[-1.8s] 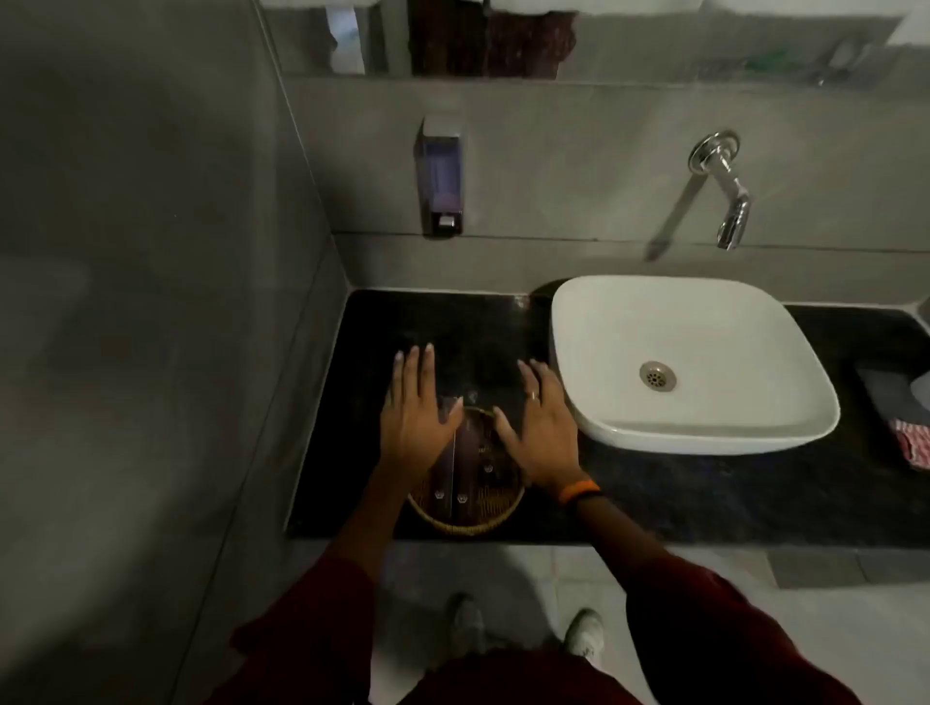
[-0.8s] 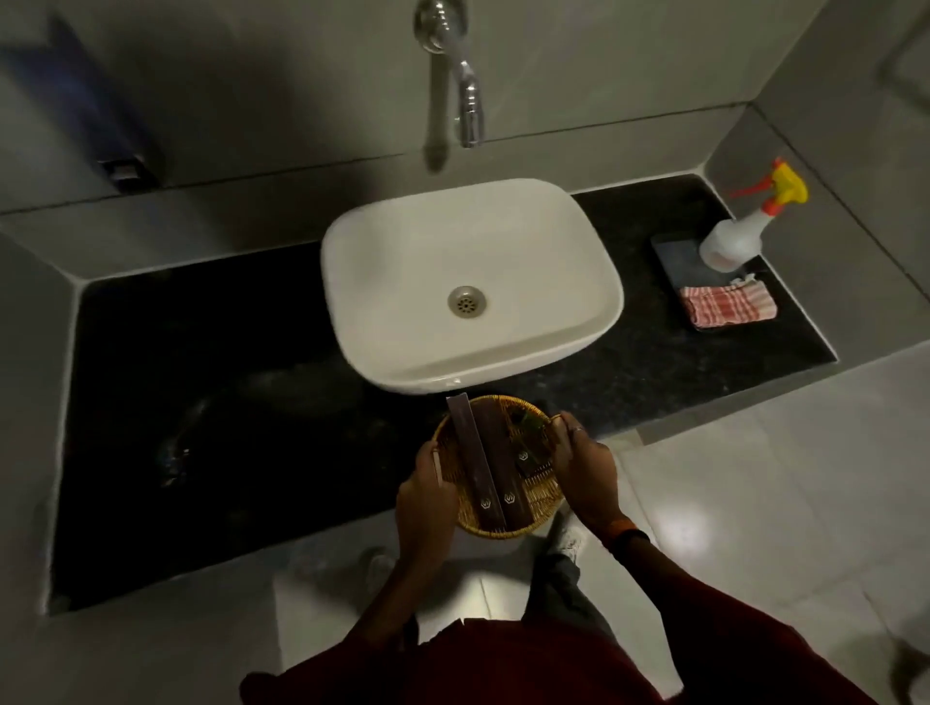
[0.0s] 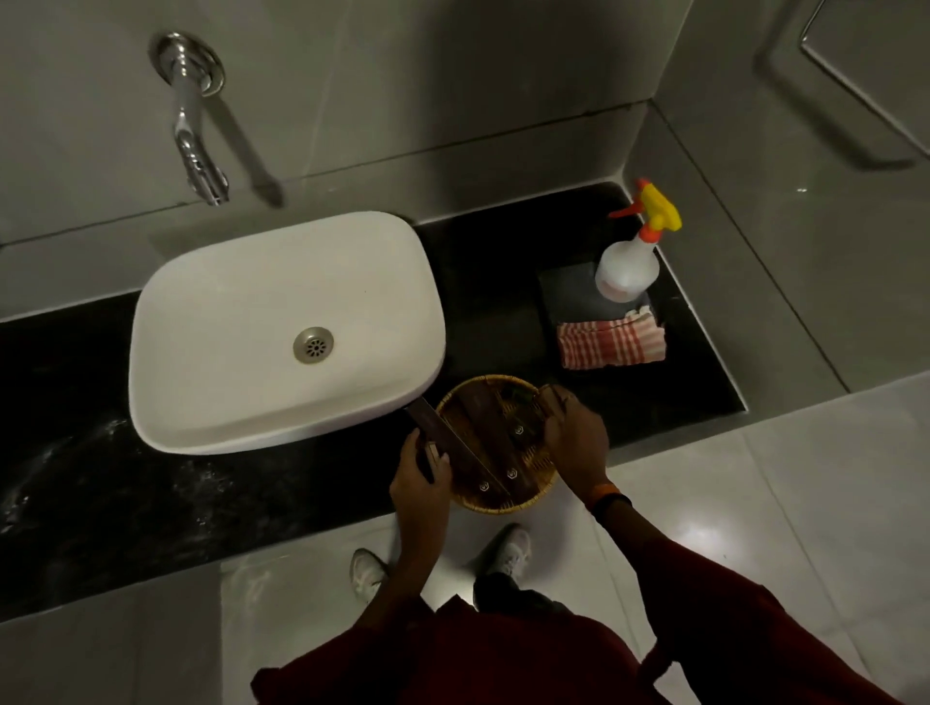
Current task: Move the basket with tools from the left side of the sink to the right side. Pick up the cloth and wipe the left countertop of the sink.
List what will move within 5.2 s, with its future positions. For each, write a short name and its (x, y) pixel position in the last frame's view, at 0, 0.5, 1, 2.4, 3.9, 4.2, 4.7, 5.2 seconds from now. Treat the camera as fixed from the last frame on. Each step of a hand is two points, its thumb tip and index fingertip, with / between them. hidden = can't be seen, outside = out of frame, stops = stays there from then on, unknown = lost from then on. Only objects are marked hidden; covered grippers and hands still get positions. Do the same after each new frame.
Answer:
red and white checked cloth: (610, 340) (604, 345) (602, 348) (214, 517) (78, 432) (61, 437) (75, 456) (9, 549)
left hand: (445, 457)/(420, 432) (553, 378)/(533, 349) (599, 332)/(592, 325) (104, 523)/(117, 499) (101, 542)/(81, 504) (63, 472)/(51, 440) (79, 420)/(53, 400) (1, 502)/outside
right hand: (552, 411)/(547, 395) (617, 334)/(628, 316) (625, 338)/(622, 328) (187, 526)/(204, 491) (30, 467)/(33, 424) (124, 464)/(153, 422) (137, 468)/(159, 425) (138, 469)/(160, 425)

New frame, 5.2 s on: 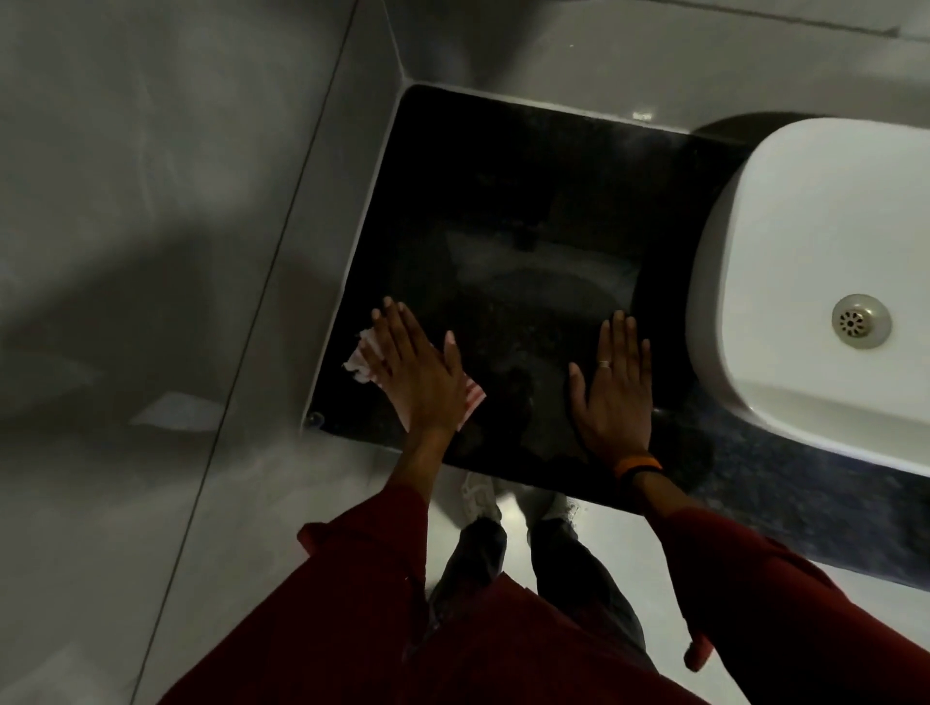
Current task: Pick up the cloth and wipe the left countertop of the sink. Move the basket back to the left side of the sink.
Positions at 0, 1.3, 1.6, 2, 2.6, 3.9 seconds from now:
red and white checked cloth: (414, 378) (455, 458) (526, 354) (554, 279) stops
left hand: (441, 333)/(392, 312) (413, 447)/(403, 436) (475, 344)/(474, 329) (511, 272)/(502, 241) (624, 461)/(627, 409) outside
right hand: (578, 366)/(614, 326) (495, 444)/(496, 442) (577, 347)/(570, 337) (603, 292)/(617, 275) (657, 464)/(683, 423) outside

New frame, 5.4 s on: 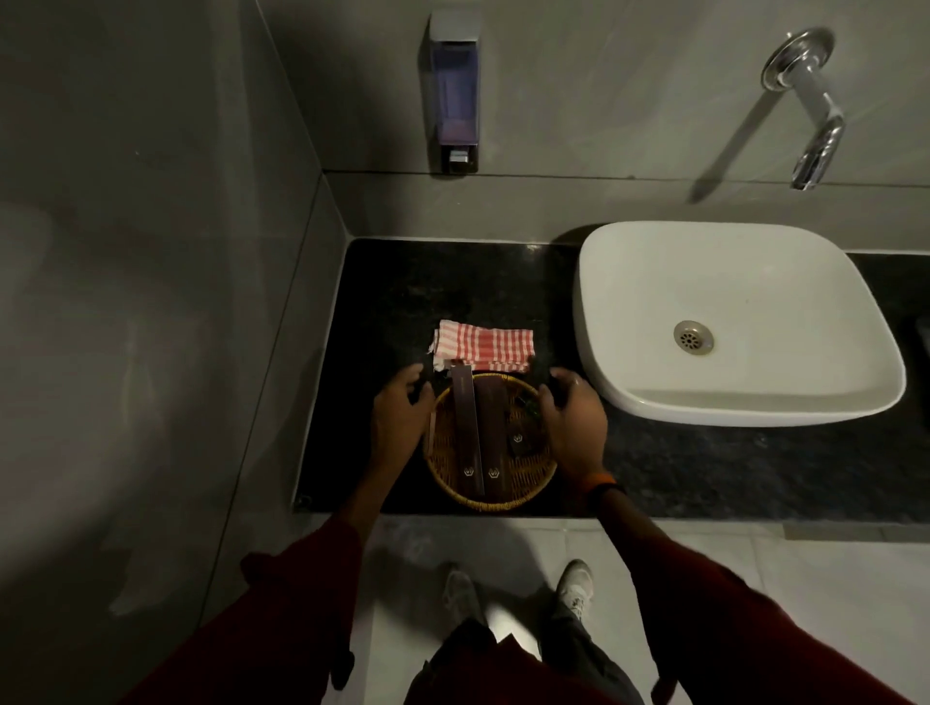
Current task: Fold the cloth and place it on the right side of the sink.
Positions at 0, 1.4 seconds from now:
red and white checked cloth: (484, 347) (924, 352)
left hand: (430, 387)/(419, 368) (898, 348)/(886, 312)
right hand: (544, 389)/(554, 375) outside

